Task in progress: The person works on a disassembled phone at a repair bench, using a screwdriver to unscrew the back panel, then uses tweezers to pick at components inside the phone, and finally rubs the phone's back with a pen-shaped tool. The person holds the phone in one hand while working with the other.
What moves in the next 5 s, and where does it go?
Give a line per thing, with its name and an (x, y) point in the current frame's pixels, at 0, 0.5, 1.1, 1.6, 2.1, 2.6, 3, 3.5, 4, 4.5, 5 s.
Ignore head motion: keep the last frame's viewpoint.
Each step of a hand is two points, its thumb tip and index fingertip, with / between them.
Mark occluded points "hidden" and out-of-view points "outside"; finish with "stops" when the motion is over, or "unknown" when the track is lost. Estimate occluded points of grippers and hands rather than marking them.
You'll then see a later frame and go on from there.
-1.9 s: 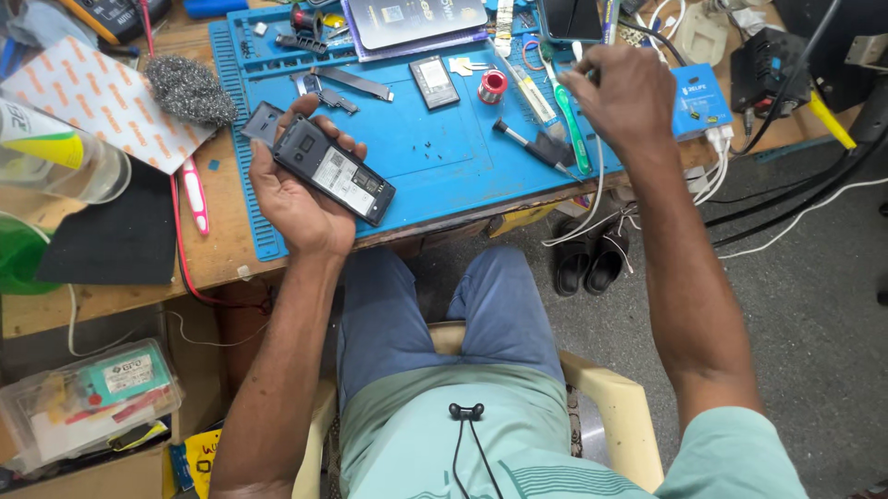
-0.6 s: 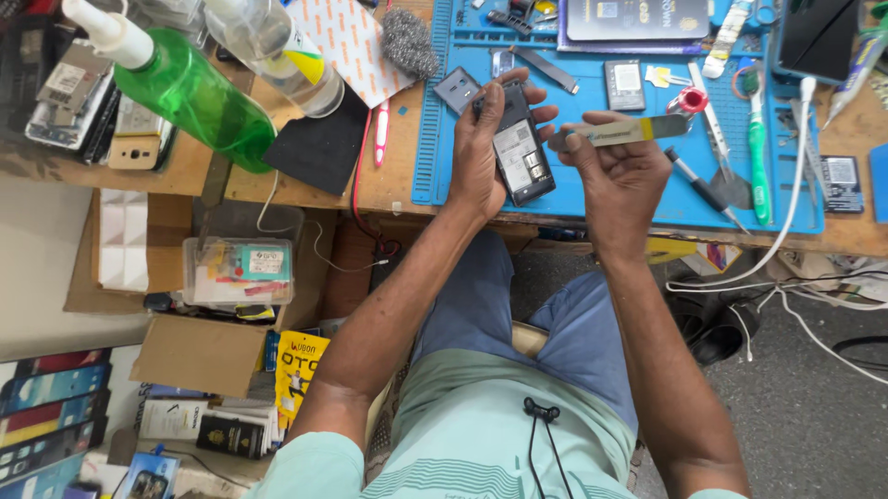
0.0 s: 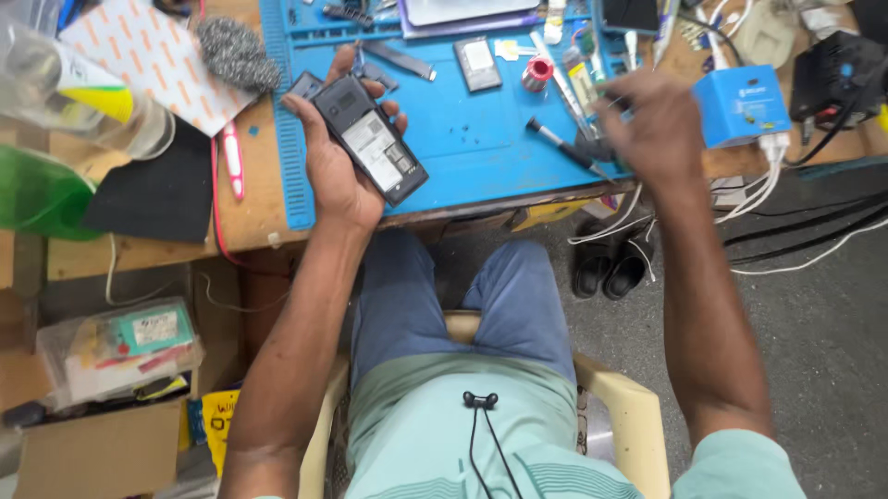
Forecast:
black phone with open back: (369, 140) (415, 126) (414, 131) (414, 133) (409, 127) (424, 82) (426, 90) (428, 93) (419, 96) (413, 98) (411, 98)
black and silver precision screwdriver: (569, 148) (590, 91) (436, 148) (436, 149) (436, 140) (479, 93) (478, 103) (475, 112) (472, 108) (470, 104) (469, 114)
left hand: (292, 99)/(349, 52) (359, 63)/(435, 65) (357, 73)/(428, 74) (358, 76)/(427, 74) (353, 68)/(420, 66) (408, 5)/(452, 33) (408, 22)/(450, 44) (411, 20)/(455, 44) (395, 20)/(443, 45) (383, 24)/(436, 46) (383, 28)/(434, 45)
right hand: (593, 111)/(600, 91) (582, 94)/(625, 41) (439, 153)/(457, 108) (437, 156)/(456, 112) (427, 141)/(434, 92) (480, 101)/(476, 78) (476, 113)/(488, 92) (491, 104)/(493, 90) (476, 113)/(472, 73) (466, 120)/(467, 67) (477, 116)/(476, 77)

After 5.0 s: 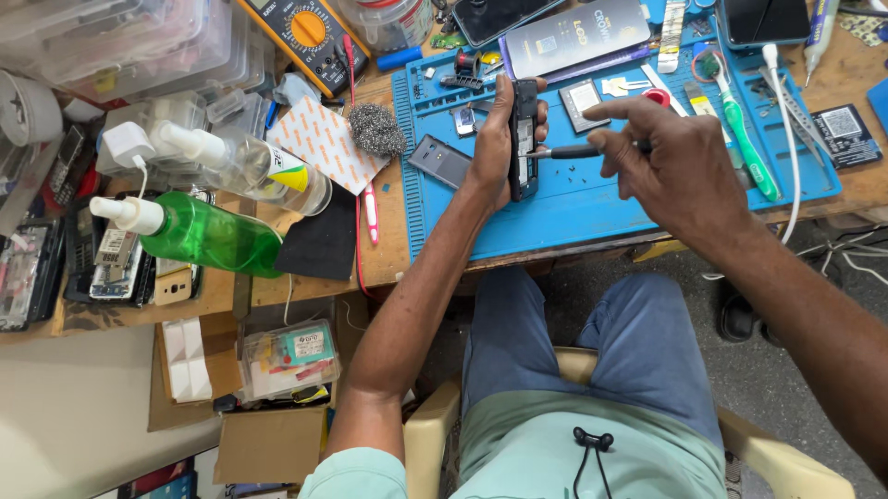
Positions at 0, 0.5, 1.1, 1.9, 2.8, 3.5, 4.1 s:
black phone with open back: (524, 139) (523, 141) (524, 140) (505, 122) (570, 142) (463, 199) (502, 176)
black and silver precision screwdriver: (583, 151) (584, 151) (581, 157) (647, 176) (676, 167) (697, 174) (697, 174)
left hand: (497, 83)/(546, 88) (495, 86)/(546, 89) (498, 87)/(545, 87) (532, 104)/(545, 78) (556, 161)/(582, 123) (404, 166)/(447, 138) (455, 143)/(474, 124)
right hand: (591, 152)/(589, 114) (589, 163)/(584, 121) (594, 162)/(589, 124) (646, 182)/(656, 149) (670, 178)/(677, 152) (531, 206)/(550, 136) (616, 164)/(615, 139)

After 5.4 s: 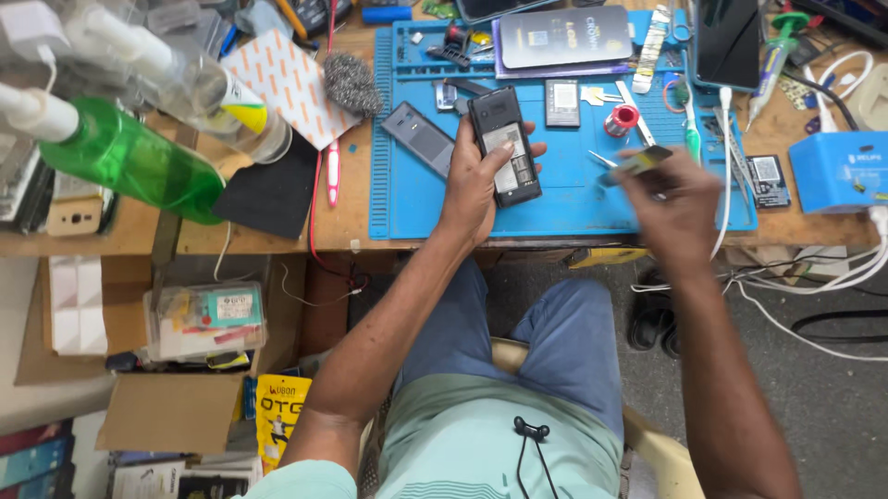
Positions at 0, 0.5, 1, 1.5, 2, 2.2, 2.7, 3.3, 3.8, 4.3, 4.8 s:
black phone with open back: (505, 147) (509, 150) (509, 150) (513, 146) (514, 150) (516, 153) (513, 144) (514, 147) (521, 145) stops
flat metal pry tool with white and yellow label: (635, 166) (599, 121) (596, 131) (591, 136) (601, 138) (609, 120) (575, 142) (565, 146) (584, 140) (612, 112) (582, 114)
left hand: (510, 144)/(502, 107) (515, 144)/(510, 111) (517, 148)/(511, 115) (520, 149)/(519, 118) (520, 149)/(519, 119) (521, 148)/(519, 118) (522, 146)/(518, 114) (524, 151)/(523, 118) (529, 149)/(524, 110) (528, 148)/(526, 115) (531, 145)/(525, 104)
right hand: (628, 159)/(642, 148) (551, 130)/(575, 112) (549, 131)/(556, 119) (546, 128)/(560, 122) (550, 128)/(564, 125) (560, 125)/(568, 116) (540, 123)/(553, 118) (540, 125)/(552, 121) (547, 119)/(558, 119) (561, 104)/(578, 101) (544, 97)/(558, 100)

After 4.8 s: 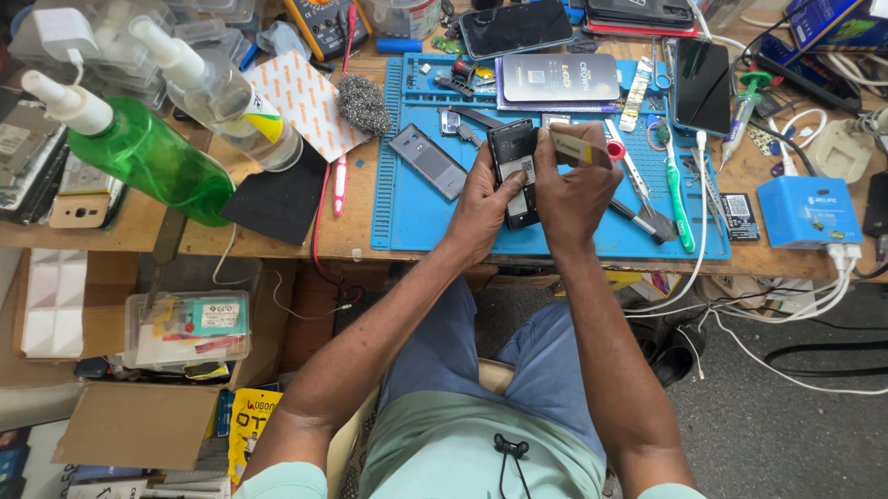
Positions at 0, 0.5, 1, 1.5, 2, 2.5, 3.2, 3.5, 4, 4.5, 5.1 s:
black phone with open back: (516, 173) (518, 172) (506, 170) stops
flat metal pry tool with white and yellow label: (574, 148) (560, 160) (576, 154) (574, 205) (550, 215) (578, 199) (547, 211) (598, 181) (601, 203) (597, 211) (569, 217)
left hand: (524, 174)/(520, 137) (531, 175)/(530, 145) (515, 162)/(510, 137) (507, 163)/(505, 136) (508, 164)/(504, 138) (505, 165)/(502, 137) (510, 167)/(508, 140) (515, 165)/(517, 142) (501, 157)/(500, 133) (502, 160)/(498, 135) (510, 163)/(508, 137)
right hand: (538, 132)/(551, 135) (545, 132)/(557, 135) (532, 146)/(548, 147) (537, 192)/(543, 185) (535, 193)/(541, 189) (536, 185)/(545, 183) (532, 190)/(537, 187) (549, 187)/(554, 178) (549, 199)/(560, 193) (547, 202)/(557, 198) (542, 205)/(548, 199)

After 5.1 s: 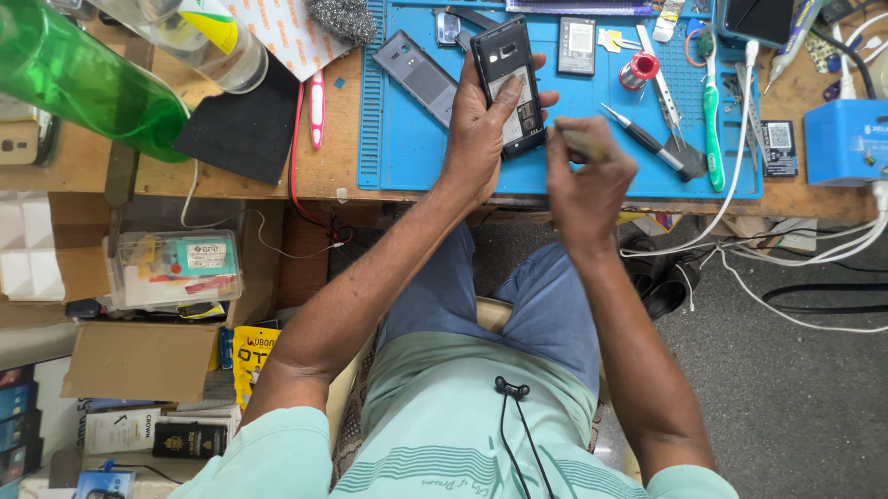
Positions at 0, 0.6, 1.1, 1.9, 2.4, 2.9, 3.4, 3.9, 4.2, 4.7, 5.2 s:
black phone with open back: (509, 86) (503, 86) (501, 92) (511, 87) (504, 82) (518, 96) (516, 104) (518, 105) (514, 99) stops
flat metal pry tool with white and yellow label: (580, 144) (598, 138) (555, 164) (625, 114) (604, 137) outside (619, 84) (573, 95) (582, 82) (598, 59) (614, 96)
left hand: (516, 79)/(515, 46) (508, 75)/(508, 45) (509, 85)/(504, 54) (516, 78)/(514, 50) (490, 71)/(484, 34) (526, 82)/(532, 45) (524, 90)/(523, 60) (527, 95)/(519, 68) (525, 96)/(513, 73) (524, 95)/(511, 70) (513, 88)/(509, 54)
right hand: (551, 131)/(558, 123) (553, 123)/(562, 120) (544, 132)/(551, 130) (568, 117)/(575, 109) (564, 125)/(574, 119) (560, 28)/(570, 13) (561, 67)/(569, 58) (549, 72)/(558, 60) (547, 64)/(555, 52) (543, 50)/(553, 43) (558, 77)/(564, 68)

